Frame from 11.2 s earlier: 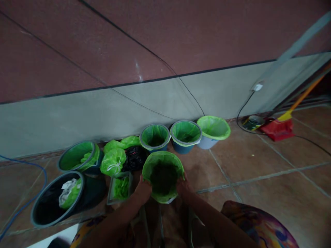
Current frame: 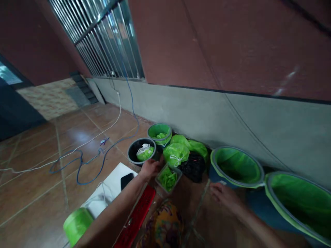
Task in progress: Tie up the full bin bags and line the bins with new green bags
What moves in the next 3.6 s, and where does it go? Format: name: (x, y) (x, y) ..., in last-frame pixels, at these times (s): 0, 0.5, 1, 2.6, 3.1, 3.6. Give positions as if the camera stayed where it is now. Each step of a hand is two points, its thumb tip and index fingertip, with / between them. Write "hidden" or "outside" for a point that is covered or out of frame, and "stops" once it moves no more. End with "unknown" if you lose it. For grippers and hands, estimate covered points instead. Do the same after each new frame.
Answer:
blue bin: (143, 154) (140, 153) (137, 152) (210, 207) (221, 217) (221, 217)
grey bin rim ring: (142, 151) (139, 149) (138, 147) (210, 206) (224, 204) (304, 201)
black drawstring bin bag: (142, 151) (139, 149) (137, 147) (213, 206) (232, 217) (232, 217)
right hand: (210, 188)/(208, 189) (154, 162)/(156, 162) (148, 154)/(148, 157) unknown

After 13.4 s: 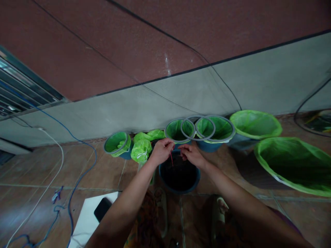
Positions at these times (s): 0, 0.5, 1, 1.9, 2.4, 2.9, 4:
left hand: (173, 145)/(175, 147) (172, 158)/(173, 150) (175, 155)/(179, 158) (181, 158)/(183, 163) (180, 163)/(184, 163) (183, 163)/(184, 161) (175, 161)/(177, 163)
right hand: (180, 151)/(177, 150) (177, 152)/(178, 158) (182, 154)/(180, 153) (185, 161)/(185, 164) (190, 162)/(185, 162) (179, 162)/(180, 166) (190, 155)/(188, 157)

